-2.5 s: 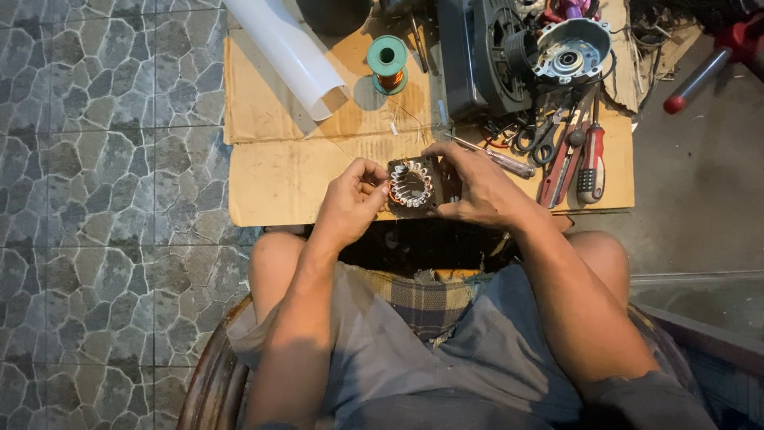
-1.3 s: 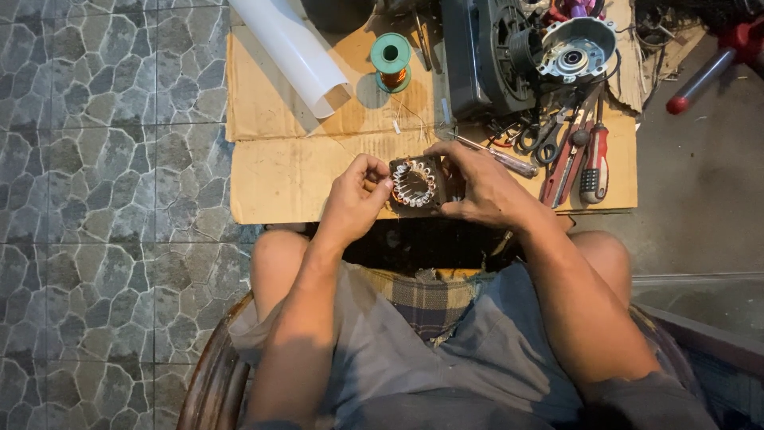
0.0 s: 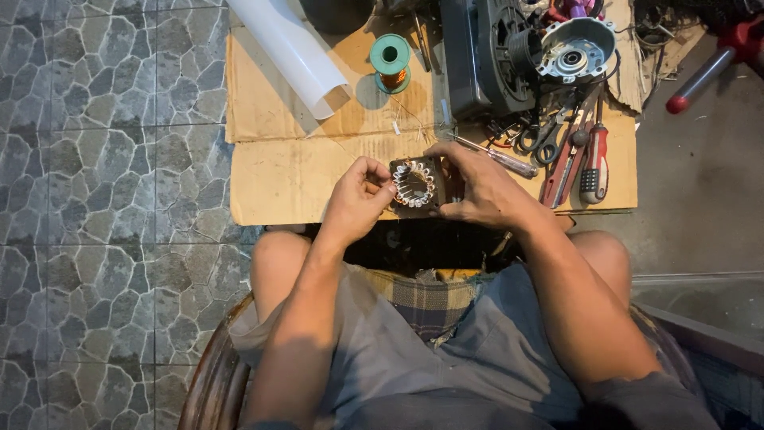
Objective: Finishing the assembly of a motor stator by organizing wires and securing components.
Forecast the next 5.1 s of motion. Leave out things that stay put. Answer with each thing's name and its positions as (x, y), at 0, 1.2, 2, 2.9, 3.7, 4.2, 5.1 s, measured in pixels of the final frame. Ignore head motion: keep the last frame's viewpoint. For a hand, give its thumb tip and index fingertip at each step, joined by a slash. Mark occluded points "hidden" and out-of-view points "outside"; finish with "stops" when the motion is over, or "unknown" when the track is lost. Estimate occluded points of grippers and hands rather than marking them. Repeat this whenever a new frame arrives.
motor stator with copper windings: (415, 186) (405, 180) (390, 179) (393, 175) (383, 180) stops
clear-handled tester screwdriver: (495, 155) (495, 155) (495, 155) (495, 155) (472, 147) (459, 152) (417, 181)
left hand: (391, 187)/(385, 175) (391, 193)/(381, 165) (367, 189)/(380, 184) (395, 188)/(391, 183) (372, 180)/(372, 198) (372, 180)/(370, 196) (382, 182)/(383, 193)
right hand: (439, 212)/(426, 153) (419, 216)/(410, 154) (390, 213)/(387, 156) (407, 214)/(398, 153) (481, 159)/(481, 146) (469, 160)/(467, 150) (428, 187)/(424, 178)

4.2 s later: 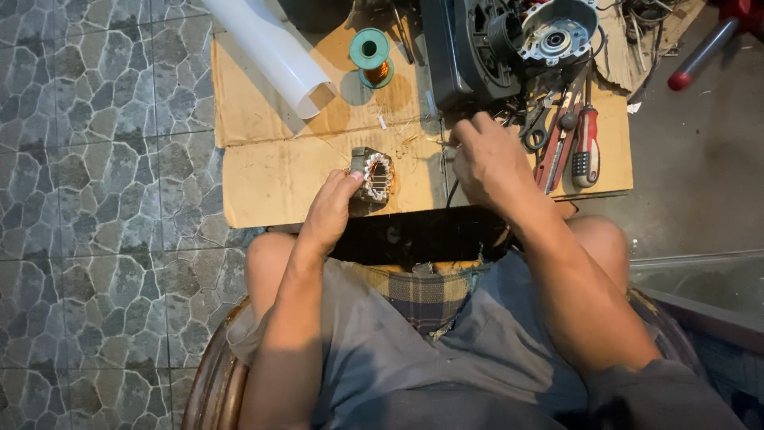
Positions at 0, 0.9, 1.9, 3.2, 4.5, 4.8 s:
clear-handled tester screwdriver: (449, 145) (408, 176) (407, 178) (471, 150) stops
left hand: (361, 177)/(360, 194) (371, 179)/(374, 189) (379, 179)/(378, 179) (360, 180)/(369, 167) (343, 176)/(339, 175) (363, 176)/(358, 161)
right hand: (459, 152)/(457, 142) (418, 181)/(414, 173) (417, 181)/(414, 174) (411, 190)/(403, 180) (405, 184)/(402, 189) (399, 183)/(402, 189)

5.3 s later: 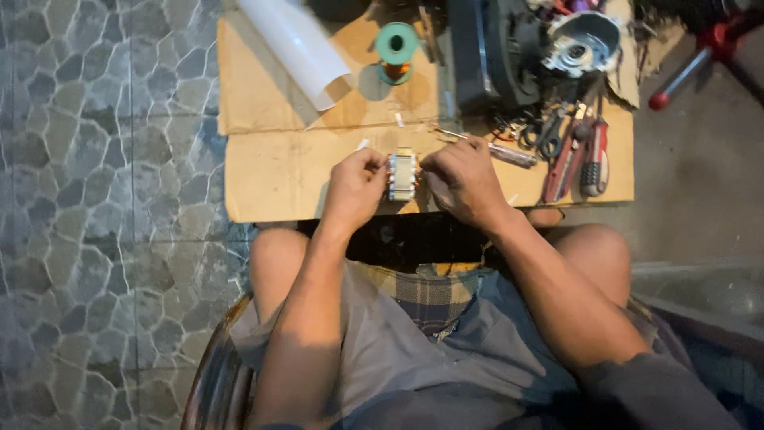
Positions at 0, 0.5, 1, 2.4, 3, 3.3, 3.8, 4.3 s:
small white insulation strip: (363, 145) (366, 141) (367, 142) (365, 146) (397, 140) (414, 136) (446, 130) hidden
left hand: (383, 173)/(387, 170) (375, 173)/(379, 171) (372, 175)/(381, 170) (384, 170)/(364, 147) (374, 181)/(349, 148) (380, 173)/(351, 147) (383, 175)/(355, 152) (384, 174)/(357, 152)
right hand: (425, 172)/(425, 169) (423, 174)/(426, 169) (420, 171)/(428, 168) (432, 146)/(428, 136) (367, 148)/(360, 145) (334, 114)/(351, 123) (452, 140)/(458, 127) (428, 185)/(432, 177)

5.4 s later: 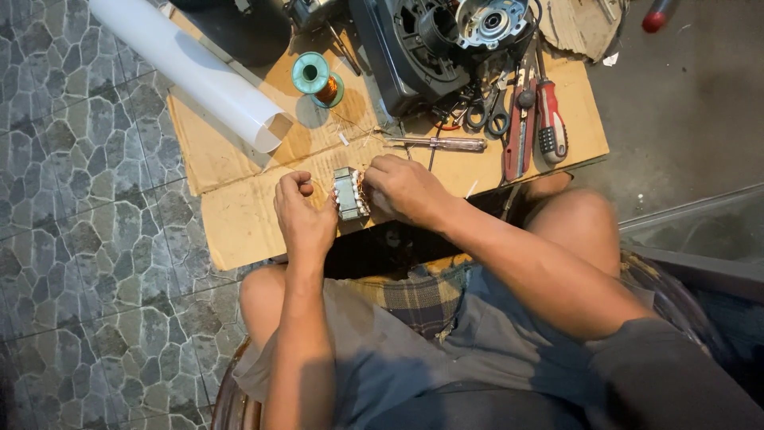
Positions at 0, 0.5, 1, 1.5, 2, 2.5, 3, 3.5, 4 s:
left hand: (338, 195)/(312, 179) (338, 196)/(311, 180) (338, 197)/(312, 180) (320, 189)/(315, 170) (365, 232)/(334, 172) (357, 229)/(327, 173) (353, 225)/(323, 169) stops
right hand: (375, 191)/(377, 185) (377, 186)/(374, 181) (378, 184)/(375, 175) (393, 183)/(391, 175) (387, 191)/(385, 180) (378, 190)/(368, 181) (377, 191)/(356, 181) (381, 194)/(359, 185) (382, 192)/(362, 184)

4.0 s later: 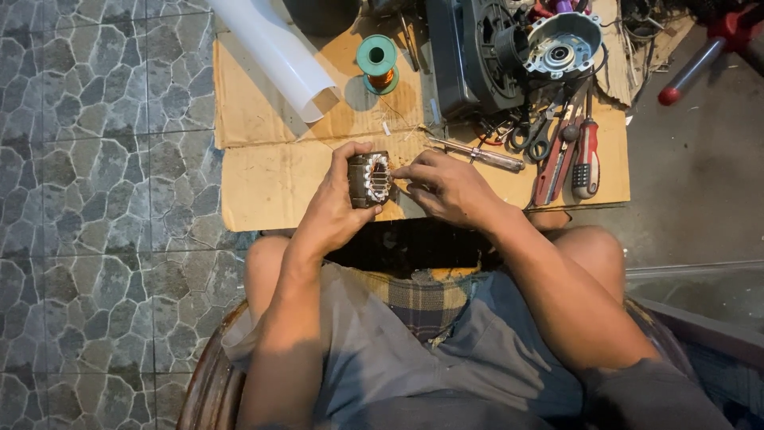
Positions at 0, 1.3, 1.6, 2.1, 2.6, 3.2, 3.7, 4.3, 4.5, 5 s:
motor stator with copper windings: (370, 179) (376, 176) (382, 168) (379, 170) (380, 169) (381, 168) (381, 169) (376, 164) (380, 166) (385, 164)
left hand: (380, 213)/(366, 151) (390, 203)/(375, 155) (390, 191)/(378, 158) (389, 201)/(372, 161) (393, 201)/(374, 147) (396, 201)/(375, 147) (402, 200)/(379, 140) (379, 199)/(355, 136) (352, 175)/(363, 157) (368, 175)/(380, 167)
right hand: (412, 189)/(395, 176) (413, 194)/(403, 186) (415, 186)/(402, 178) (409, 195)/(405, 187) (404, 178)/(404, 173) (402, 179)/(394, 172) (398, 169)/(403, 134) (398, 163)/(392, 128) (400, 159)/(391, 130) (405, 156)/(394, 129)

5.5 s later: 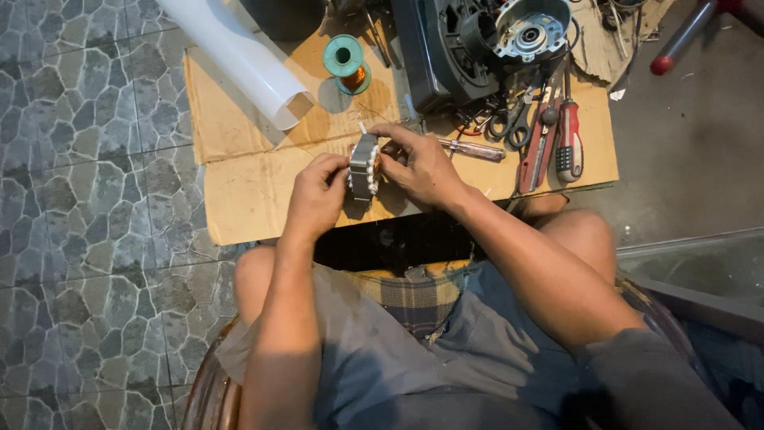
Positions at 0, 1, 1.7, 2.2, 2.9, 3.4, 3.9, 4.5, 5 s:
clear-handled tester screwdriver: (457, 146) (442, 138) (388, 170) (385, 167) (385, 167) (385, 166) (382, 166) (431, 138) (461, 143)
left hand: (345, 173)/(356, 168) (344, 157)/(356, 172) (350, 155)/(355, 179) (356, 161)/(357, 175) (355, 159)/(361, 166) (354, 161)/(360, 172) (366, 163)/(362, 163) (370, 160)/(359, 166) (353, 161)/(360, 171)
right hand: (384, 157)/(369, 131) (455, 151)/(456, 140) (412, 178)/(390, 166) (412, 176)/(389, 167) (412, 178)/(392, 169) (413, 178)/(392, 169) (410, 179)/(388, 167) (443, 142)/(436, 131) (386, 147)/(369, 127)

